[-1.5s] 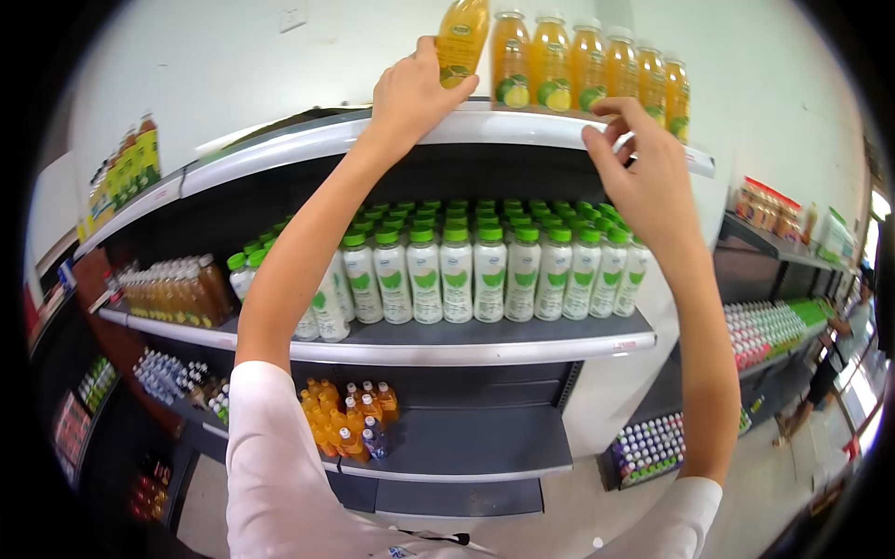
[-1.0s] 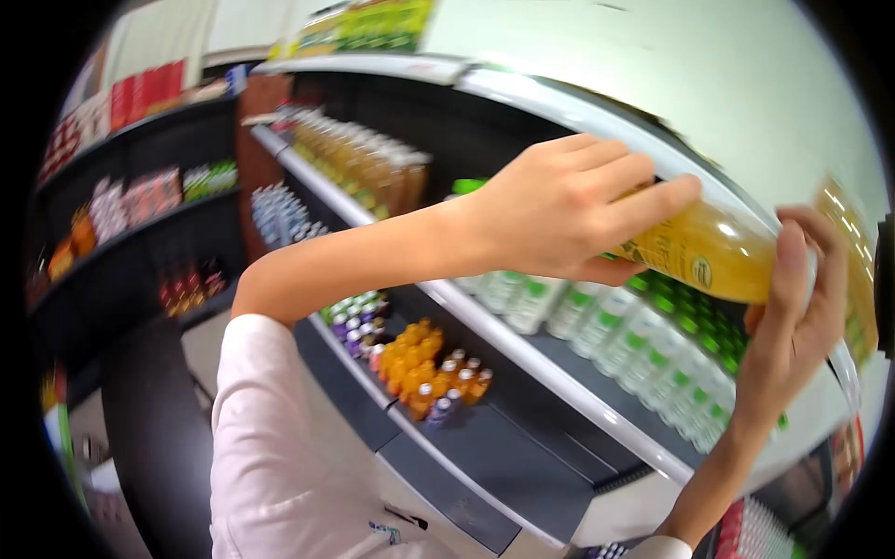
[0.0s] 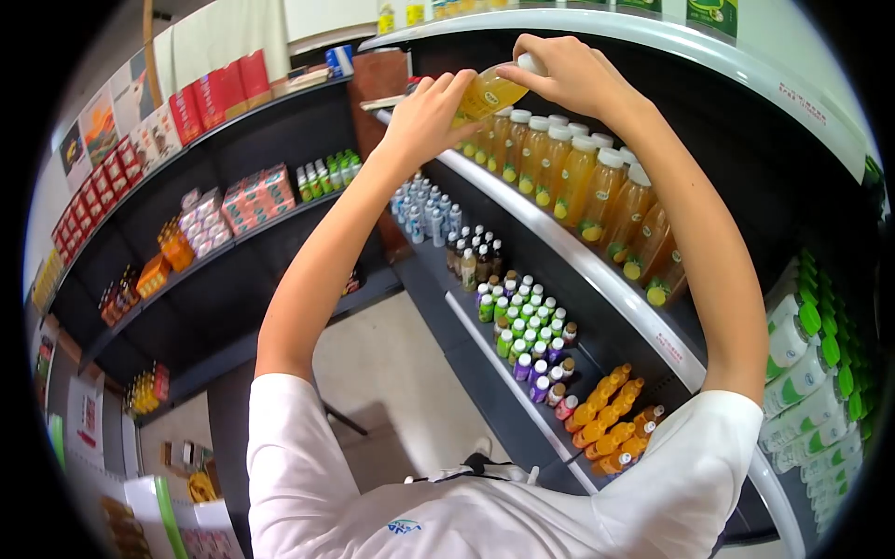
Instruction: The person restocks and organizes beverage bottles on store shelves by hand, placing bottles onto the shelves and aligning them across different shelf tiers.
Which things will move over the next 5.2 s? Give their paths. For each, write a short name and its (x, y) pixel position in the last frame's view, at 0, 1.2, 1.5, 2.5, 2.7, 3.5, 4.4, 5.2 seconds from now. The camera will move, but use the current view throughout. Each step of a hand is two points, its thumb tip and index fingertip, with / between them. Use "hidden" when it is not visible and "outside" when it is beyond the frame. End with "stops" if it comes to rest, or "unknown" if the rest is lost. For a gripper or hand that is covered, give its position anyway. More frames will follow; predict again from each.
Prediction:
yellow juice bottle with white cap: (489, 92) (541, 94) (541, 101) (546, 103) hidden hidden hidden hidden
left hand: (479, 119)/(471, 70) (536, 98)/(545, 87) (527, 101)/(543, 99) (516, 79)/(522, 64) (502, 75)/(508, 57) unknown
right hand: (501, 70)/(524, 57) (533, 89)/(554, 77) (530, 101)/(554, 94) (525, 105)/(553, 100) (530, 108)/(554, 86) unknown

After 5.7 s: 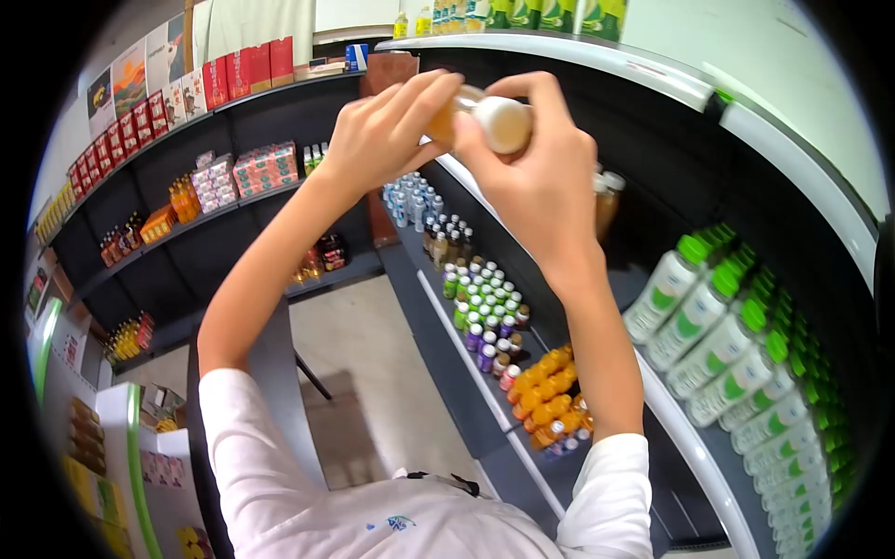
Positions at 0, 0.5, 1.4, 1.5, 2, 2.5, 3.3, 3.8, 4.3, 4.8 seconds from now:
yellow juice bottle with white cap: (468, 119) (420, 92) (485, 83) (479, 85) (466, 93) (468, 100) (468, 101) hidden hidden hidden
left hand: (451, 128)/(457, 70) (425, 106)/(414, 77) (477, 88)/(484, 73) (474, 90)/(482, 77) (459, 92)/(474, 90) (464, 99)/(482, 97) (458, 99)/(476, 104) (456, 77)/(468, 76) (410, 43)/(419, 40) (587, 525)/(641, 521)
right hand: (462, 114)/(498, 96) (431, 67)/(442, 76) (480, 60)/(493, 68) (466, 64)/(478, 74) (461, 83)/(475, 90) (463, 92)/(471, 101) (458, 96)/(476, 105) (457, 97)/(477, 107) (425, 123)/(458, 117) (425, 387)/(484, 417)

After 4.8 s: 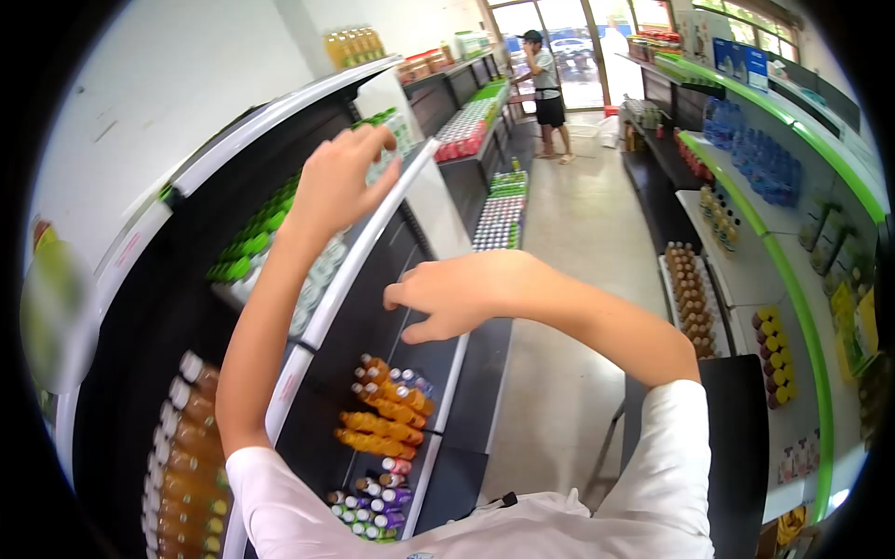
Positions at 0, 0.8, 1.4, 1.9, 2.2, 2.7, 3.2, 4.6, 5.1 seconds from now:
yellow juice bottle with white cap: (337, 52) (356, 52) (309, 72) (309, 75) (310, 79) outside (140, 558) (127, 538) (131, 537)
left hand: (395, 160)/(386, 148) (353, 48)/(334, 41) (321, 60)/(293, 63) unknown
right hand: (412, 335)/(402, 301) (453, 148)/(444, 135) (415, 55)/(411, 53) unknown

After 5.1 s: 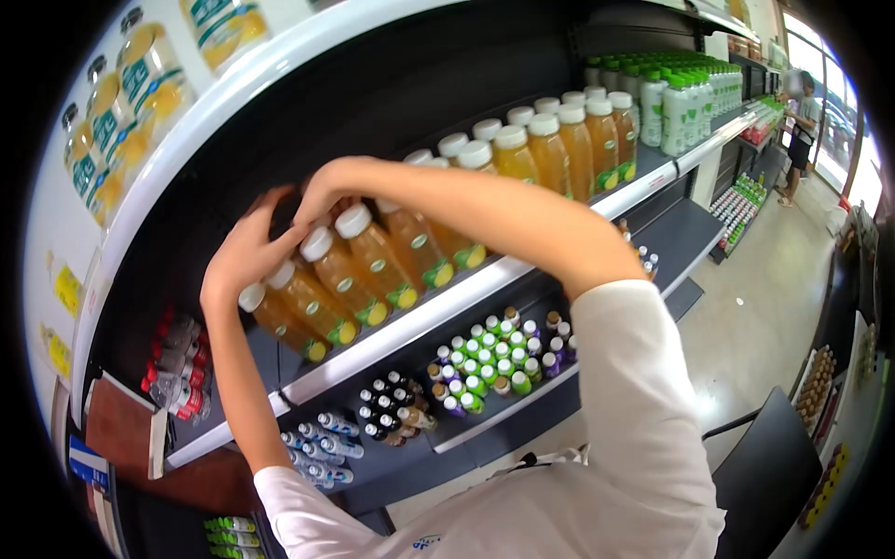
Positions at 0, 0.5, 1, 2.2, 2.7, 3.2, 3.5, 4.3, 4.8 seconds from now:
yellow juice bottle with white cap: (737, 13) (737, 13) (737, 13) (731, 5) (728, 6) (765, 55) (743, 60) (542, 139) (405, 103)
left hand: (301, 225)/(286, 185) outside/(591, 545) (785, 238)/(794, 215) (775, 82)/(768, 72) (769, 51)/(764, 38) (757, 51)/(752, 41) (760, 165)/(751, 164) (609, 152)/(596, 119) (447, 109)/(423, 80)
right hand: (302, 238)/(323, 223) (422, 254)/(393, 187) (781, 237)/(775, 208) (738, 2)/outside outside (820, 84)/(820, 77) (830, 138)/(827, 124) (607, 82)/(563, 67) (471, 45)/(452, 64)

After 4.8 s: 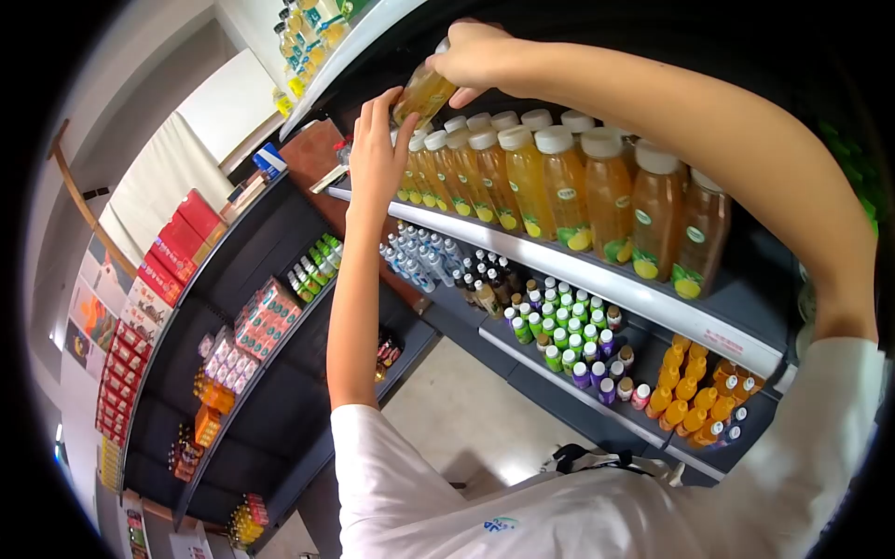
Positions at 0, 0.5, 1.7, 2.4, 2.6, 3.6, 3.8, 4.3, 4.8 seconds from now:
left hand: (418, 112)/(400, 88) (432, 107)/(417, 88) (366, 197)/(364, 170) unknown
right hand: (426, 60)/(448, 66) (406, 80)/(429, 69) (392, 123)/(433, 111) outside unknown

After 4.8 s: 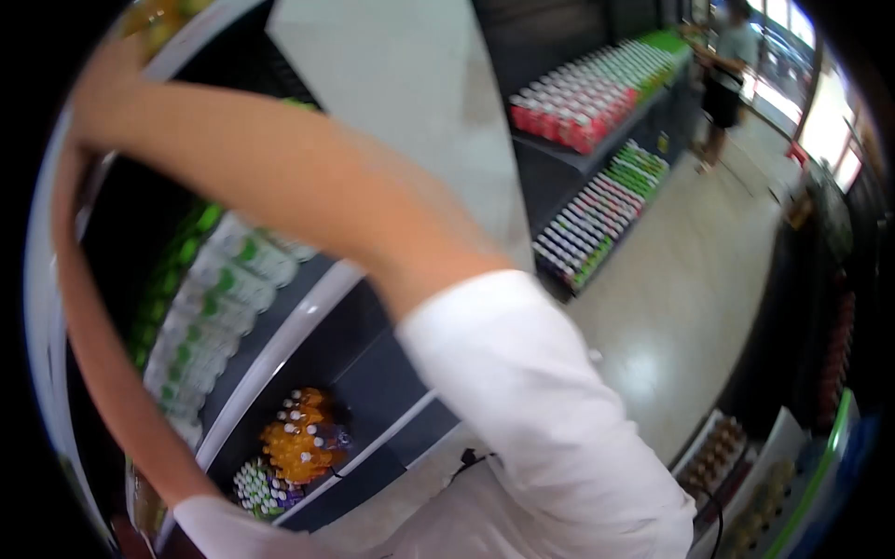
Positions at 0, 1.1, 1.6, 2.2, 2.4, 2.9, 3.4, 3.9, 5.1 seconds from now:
yellow juice bottle with white cap: hidden (190, 10) (86, 340) outside outside (135, 484) (145, 455) (145, 454) hidden
left hand: (126, 93)/(118, 114) (194, 9)/outside (125, 349)/(105, 322) outside outside (155, 493)/(139, 485) (163, 471)/(159, 469) (172, 482)/(161, 470) outside
right hand: (90, 127)/(96, 82) outside (74, 376)/(45, 296) outside unknown

